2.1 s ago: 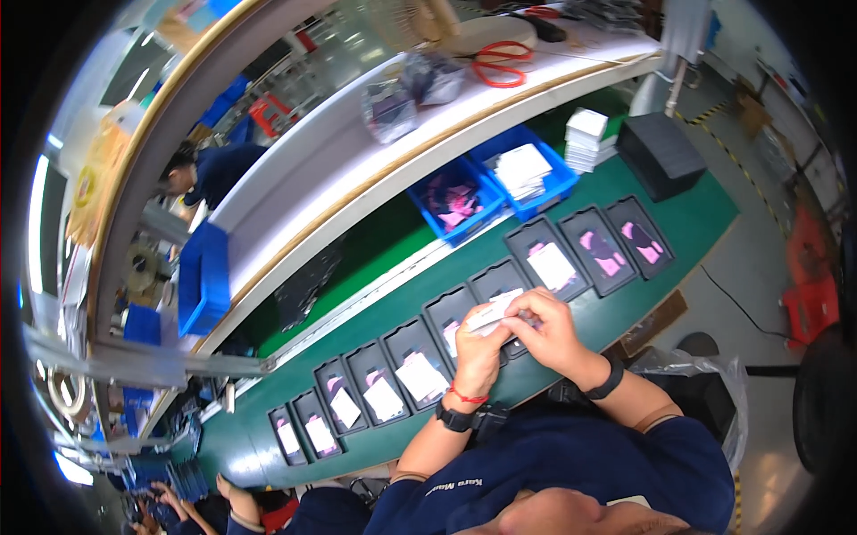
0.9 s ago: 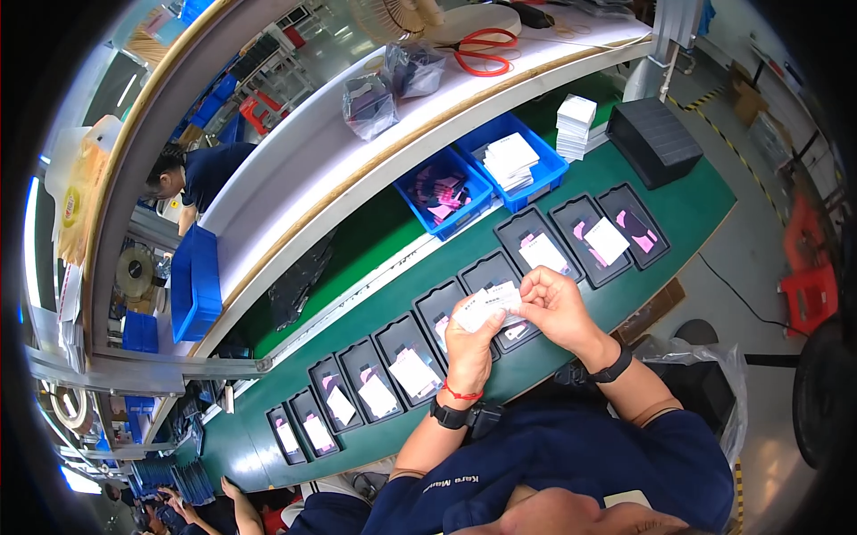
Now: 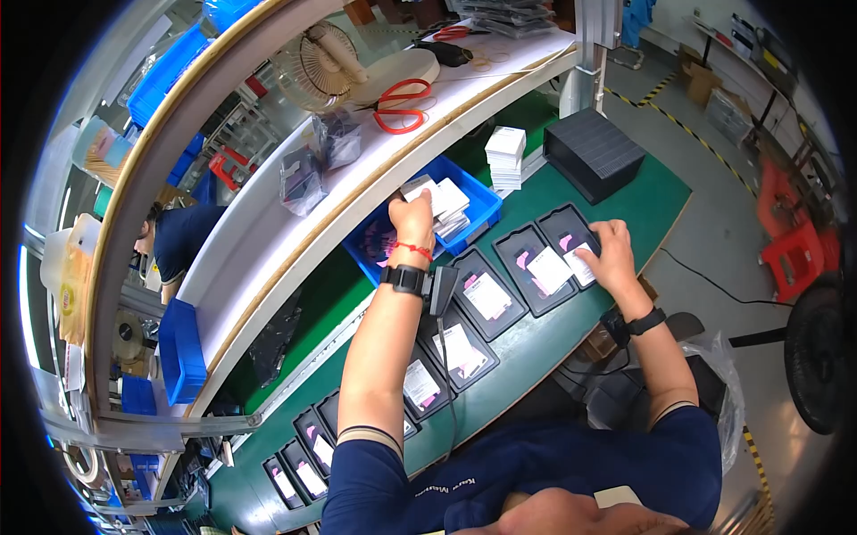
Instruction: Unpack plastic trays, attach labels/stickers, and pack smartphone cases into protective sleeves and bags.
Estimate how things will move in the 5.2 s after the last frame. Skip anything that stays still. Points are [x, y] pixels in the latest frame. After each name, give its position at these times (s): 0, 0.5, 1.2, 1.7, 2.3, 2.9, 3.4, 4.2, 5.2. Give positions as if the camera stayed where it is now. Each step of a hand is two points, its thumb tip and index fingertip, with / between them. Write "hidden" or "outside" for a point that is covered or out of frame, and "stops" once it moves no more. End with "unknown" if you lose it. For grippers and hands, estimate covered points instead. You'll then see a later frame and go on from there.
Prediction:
white card: [548, 270] [535, 277] hidden hidden hidden hidden hidden hidden [512, 296]
white card: [581, 265] [571, 271] [555, 281] stops
black plastic tray: [305, 471] [305, 471] [295, 474] [288, 476] [288, 476] [289, 474] [290, 472] [284, 476] [284, 476]
black plastic tray: [534, 269] [530, 272] hidden hidden hidden hidden [508, 289] stops
black plastic tray: [570, 242] [561, 240] [551, 254] stops
shiny bagged phone part: hidden hidden hidden hidden hidden [247, 425] [274, 479] [265, 486] hidden
shiny bagged phone part: hidden hidden hidden hidden hidden [256, 393] [284, 472] stops
shiny bagged phone part: hidden hidden hidden hidden hidden hidden hidden [275, 358] [278, 335]
left hand: [429, 191]/[413, 182] [440, 272]/[428, 254] unknown
right hand: [580, 258]/[587, 233] [555, 292]/[553, 248] [473, 336]/[437, 293] [295, 293]/[275, 279] [288, 301]/[272, 292] [302, 361]/[289, 367] [325, 499]/[322, 483] [286, 324]/[276, 311] [327, 404]/[309, 399]

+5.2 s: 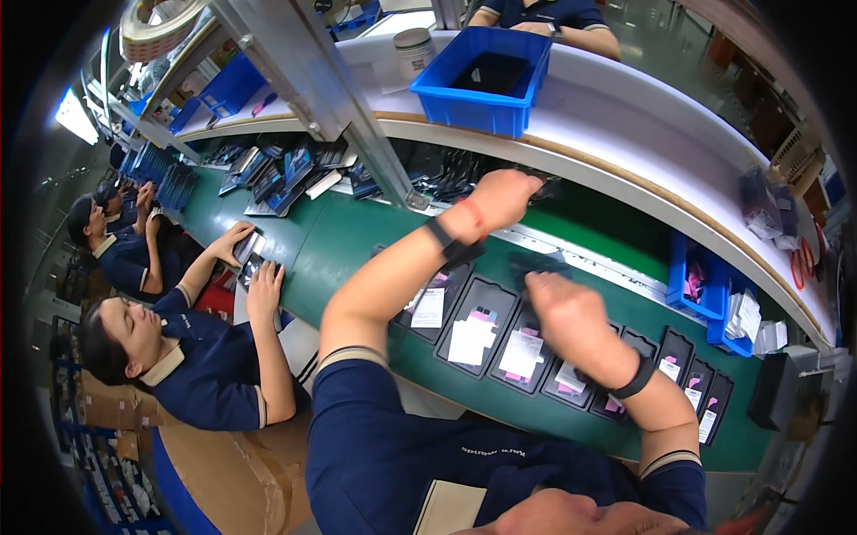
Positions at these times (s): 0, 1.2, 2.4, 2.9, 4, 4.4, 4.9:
shiny bagged phone part: [542, 190] [431, 298] stops
shiny bagged phone part: [538, 272] [482, 324] stops
shiny bagged phone part: hidden hidden [532, 334] [524, 344] [532, 353] stops
shiny bagged phone part: hidden hidden [455, 175] [465, 178] [590, 363] stops
left hand: [515, 199]/[532, 185] [426, 186]/[418, 162] [421, 163]/[424, 143] [441, 172]/[444, 161] [487, 359]/[491, 333] [476, 347]/[477, 332] [501, 375]/[506, 361]
right hand: [541, 307]/[533, 282] [533, 189]/[527, 164] [499, 397]/[516, 379] [510, 392]/[525, 374] [486, 131]/[497, 118] [476, 118]/[485, 102] [590, 212]/[594, 205]

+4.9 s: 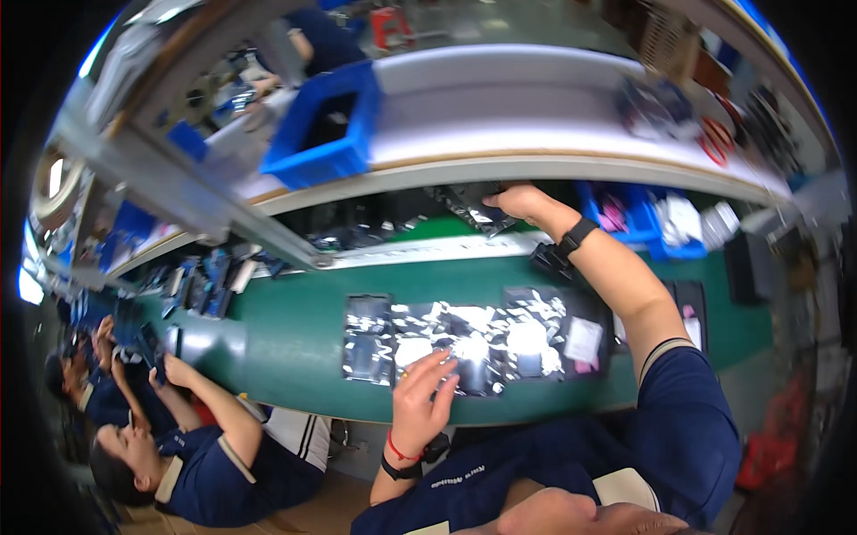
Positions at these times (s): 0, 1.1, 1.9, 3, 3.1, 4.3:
black plastic tray: [367, 338] [367, 338] [259, 360] hidden hidden hidden
black plastic tray: [418, 341] [418, 341] [287, 364] [277, 354] stops
black plastic tray: [475, 350] [475, 350] [321, 362] [314, 358] stops
black plastic tray: [533, 334] [533, 334] [364, 344] [358, 340] stops
black plastic tray: [584, 334] [578, 326] [403, 328] [422, 340] stops
black plastic tray: hidden [629, 301] [477, 337] [467, 338] stops
shiny bagged phone part: [367, 338] [367, 338] [259, 360] hidden hidden hidden
shiny bagged phone part: [418, 334] [418, 334] [287, 364] [277, 354] stops
shiny bagged phone part: [475, 350] [475, 350] [321, 362] [314, 358] stops
shiny bagged phone part: [533, 334] [533, 334] [364, 344] [358, 340] stops
shiny bagged phone part: hidden [575, 319] [402, 322] [422, 340] stops
shiny bagged phone part: [475, 207] [628, 297] [477, 337] [467, 338] stops
pile of shiny bagged phone parts: hidden [364, 218] [364, 218] [392, 217] [396, 213] [362, 230]
left hand: [454, 380]/[452, 366] [580, 385]/[596, 360] [443, 372]/[426, 353] [344, 200]/[328, 208] [339, 201]/[324, 210] [362, 215]/[358, 210]
right hand: [485, 199]/[487, 191] [619, 325]/[629, 310] [499, 375]/[496, 339] [410, 202]/[420, 174] [402, 203]/[412, 176] [356, 204]/[356, 197]

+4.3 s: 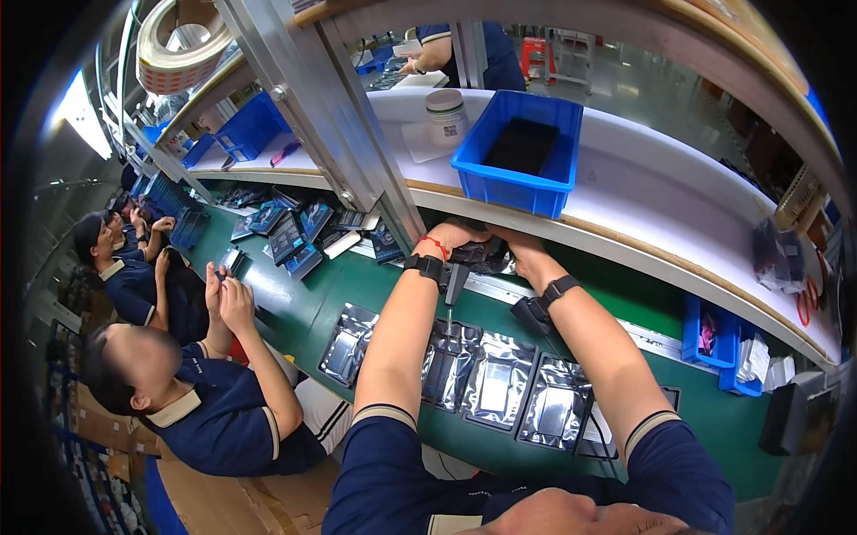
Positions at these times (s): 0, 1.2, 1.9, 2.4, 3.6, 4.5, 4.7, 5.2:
black plastic tray: [447, 365] [447, 365] [447, 365] [447, 365] [447, 365] [447, 365] [365, 336] hidden
black plastic tray: [499, 383] [499, 383] [499, 383] [499, 383] [499, 383] [499, 383] [401, 335] [314, 310]
black plastic tray: [554, 403] [554, 403] [554, 403] [554, 403] [554, 403] [517, 382] [456, 369] [349, 326]
black plastic tray: [599, 425] [599, 425] [599, 425] [599, 425] [607, 421] [560, 409] [501, 389] [402, 357]
black plastic tray: [731, 446] [731, 446] [731, 446] hidden [649, 422] [603, 416] [544, 401] [451, 378]
shiny bagged phone part: [447, 365] [447, 365] [447, 365] [447, 365] [447, 365] [447, 365] [365, 336] hidden
shiny bagged phone part: [499, 383] [499, 383] [499, 383] [499, 383] [499, 383] [499, 383] [401, 335] [314, 310]
shiny bagged phone part: [554, 403] [554, 403] [554, 403] [554, 403] [554, 403] [517, 382] [456, 369] [349, 326]
shiny bagged phone part: hidden [519, 252] [519, 252] [513, 249] [614, 407] [561, 411] [501, 390] [402, 357]
shiny bagged phone part: hidden hidden hidden hidden [657, 421] [604, 414] [547, 397] [451, 378]
pile of shiny bagged phone parts: [482, 253] [626, 310] [641, 298] hidden [623, 290] stops
left hand: [487, 238]/[482, 230] [633, 284]/[632, 281] [624, 294]/[617, 288] [520, 264]/[482, 239] [578, 410]/[586, 371] [519, 409]/[499, 378] [424, 371]/[384, 342] [359, 337]/[341, 315]
right hand: [486, 226]/[487, 218] [626, 269]/[622, 265] [632, 302]/[638, 280] [527, 230]/[534, 209] [659, 433]/[682, 415] [573, 461]/[598, 417] [519, 450]/[539, 404] [562, 389]/[584, 351]

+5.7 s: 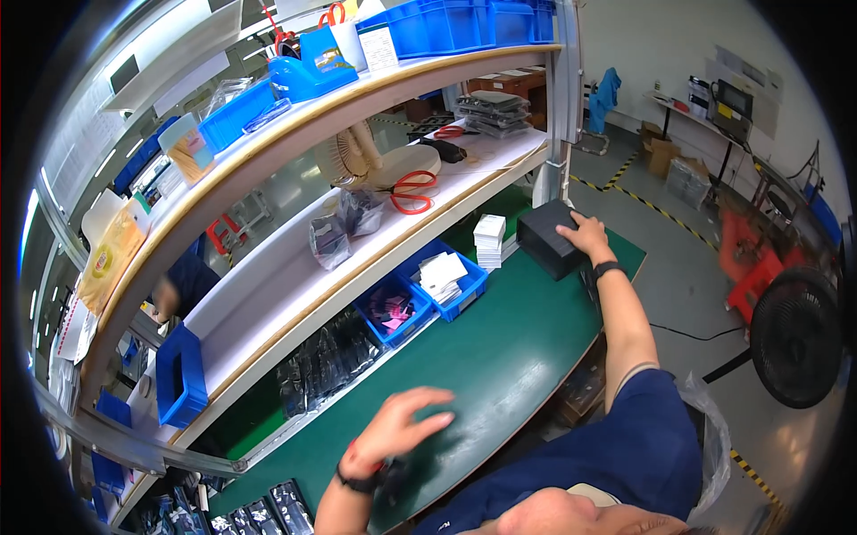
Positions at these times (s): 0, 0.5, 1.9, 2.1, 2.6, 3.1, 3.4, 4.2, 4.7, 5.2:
stack of black plastic trays: [556, 238] [544, 264] [379, 416] [395, 411] [418, 397] [406, 417] [444, 388] [456, 381] [490, 352] [525, 337]
black plastic tray: hidden hidden [315, 461] [315, 481] [313, 491] stops
black plastic tray: hidden hidden hidden hidden [358, 463] [344, 475] stops
black plastic tray: hidden hidden hidden hidden hidden hidden [382, 445] [370, 459] stops
left hand: [451, 418]/[450, 398] [558, 291]/[554, 297] [336, 460]/[346, 475] [346, 477]/[341, 491] [378, 456]/[378, 475] [406, 431]/[412, 444] [397, 432]/[394, 446] [462, 390]/[463, 403] [496, 366]/[492, 384] [527, 345]/[527, 361]
right hand: [559, 233]/[576, 215] [553, 276]/[574, 254] [384, 412]/[399, 414] [401, 405]/[420, 406] [417, 398]/[436, 401] [411, 422]/[431, 424] [445, 387]/[464, 393] [471, 381]/[479, 387] [507, 353]/[511, 360] [543, 338]/[545, 343]

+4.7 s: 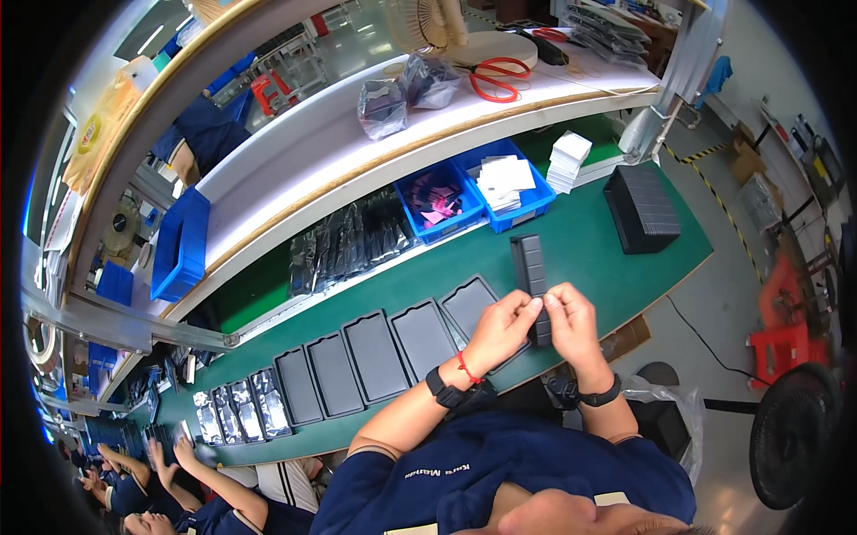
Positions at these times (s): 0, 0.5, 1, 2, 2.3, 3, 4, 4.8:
stack of black plastic trays: [532, 284] [572, 281] [627, 281] hidden hidden hidden hidden hidden
black plastic tray: hidden hidden [572, 290] [518, 297] stops
bunch of pink stickers: hidden hidden hidden [438, 204] [445, 204] [448, 200] [283, 410] [278, 415]
left hand: [533, 302]/[522, 319] [572, 291]/[565, 307] [591, 295]/[580, 306] [484, 347]/[481, 334] [407, 367]/[407, 364] [415, 351]/[421, 350] [282, 420]/[281, 407] [288, 417]/[288, 409]
right hand: [551, 294]/[551, 302] [592, 291]/[592, 297] [646, 283]/[641, 295] [440, 205]/[443, 192] [439, 196]/[443, 183] [446, 177]/[448, 174] [285, 391]/[278, 381] [321, 373]/[319, 355]

